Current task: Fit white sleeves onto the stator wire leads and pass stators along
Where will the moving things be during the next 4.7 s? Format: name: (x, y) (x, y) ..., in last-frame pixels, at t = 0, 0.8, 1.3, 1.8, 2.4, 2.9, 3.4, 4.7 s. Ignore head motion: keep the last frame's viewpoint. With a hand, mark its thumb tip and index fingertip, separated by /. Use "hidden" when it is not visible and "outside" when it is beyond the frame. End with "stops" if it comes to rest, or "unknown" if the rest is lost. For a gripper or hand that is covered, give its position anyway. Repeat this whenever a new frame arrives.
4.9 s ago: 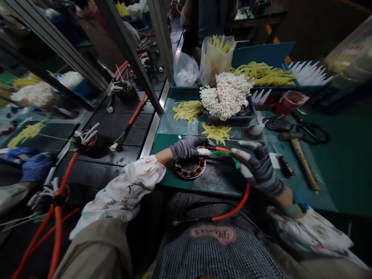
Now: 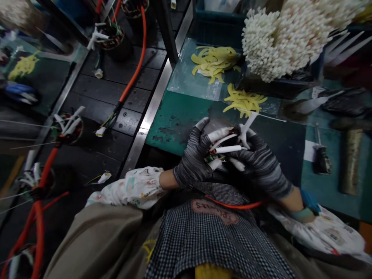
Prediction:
stator with orange cable: (224, 147) (219, 134) (207, 126) stops
white zip tie: hidden hidden hidden hidden hidden (236, 142) (226, 149) hidden
left hand: (223, 158)/(226, 131) (221, 152)/(222, 114) (207, 139)/(210, 136) (194, 142)/(206, 137) (208, 141)/(206, 135) (209, 142)/(207, 137) stops

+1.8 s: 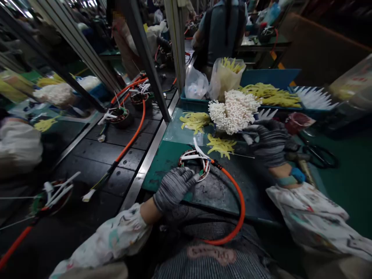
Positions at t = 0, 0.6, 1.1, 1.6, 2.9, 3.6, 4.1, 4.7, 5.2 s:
white zip tie: hidden hidden (219, 179) (214, 186) hidden (202, 176) (201, 176) (200, 168) (213, 165)
left hand: (188, 182)/(198, 176) (200, 180)/(198, 175) (202, 181)/(199, 176) (203, 180)/(199, 176) (203, 181)/(199, 176) (205, 179)/(202, 175) (204, 179)/(200, 176) (202, 181)/(202, 176) (185, 177)/(190, 176)
right hand: (241, 133)/(245, 129) (236, 132)/(241, 127) (238, 158)/(242, 158) (237, 191)/(231, 208) unknown

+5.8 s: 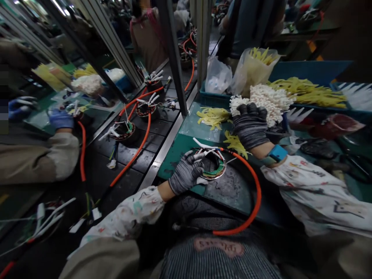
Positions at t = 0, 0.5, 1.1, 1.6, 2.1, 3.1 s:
white zip tie: (229, 161) (222, 155) (223, 154) (223, 154) (223, 154) hidden
white zip tie: hidden hidden (258, 158) (225, 179) (219, 188) (209, 176)
right hand: (235, 118)/(233, 110) (236, 121)/(235, 114) (261, 137)/(266, 139) (245, 176)/(249, 174) (247, 202)/(239, 196) (208, 161)/(205, 161)

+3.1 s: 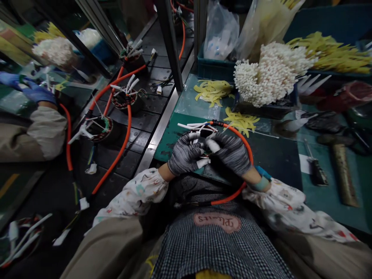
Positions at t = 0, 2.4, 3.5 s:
stator with orange cable: (205, 144) (205, 138) (211, 155)
white zip tie: (208, 155) hidden (214, 180)
small white squeeze bottle: (295, 124) (273, 145) (235, 170)
left hand: (207, 160)/(205, 155) (207, 133)/(203, 124) (208, 160)/(210, 141)
right hand: (207, 140)/(204, 141) (251, 152)/(248, 150) (224, 173)/(222, 163)

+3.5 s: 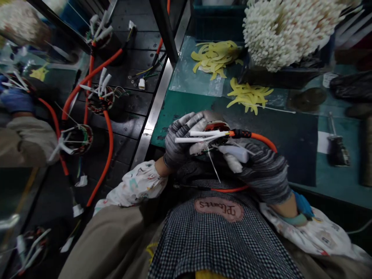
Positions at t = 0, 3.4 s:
stator with orange cable: (210, 138) (63, 171)
left hand: (206, 144)/(209, 121) (36, 192)/(32, 173)
right hand: (226, 157)/(223, 146) (94, 126)/(83, 116)

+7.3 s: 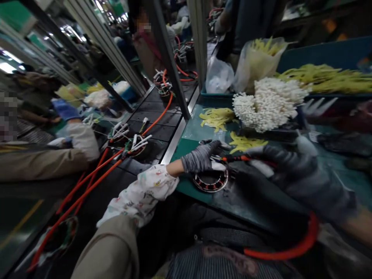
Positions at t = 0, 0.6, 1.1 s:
stator with orange cable: (210, 175) (211, 174) (219, 176)
left hand: (226, 170)/(229, 150) (228, 165)/(230, 152) (221, 195)/(225, 180)
right hand: (250, 155)/(244, 154) (241, 195)/(237, 193) (243, 166)/(242, 166)

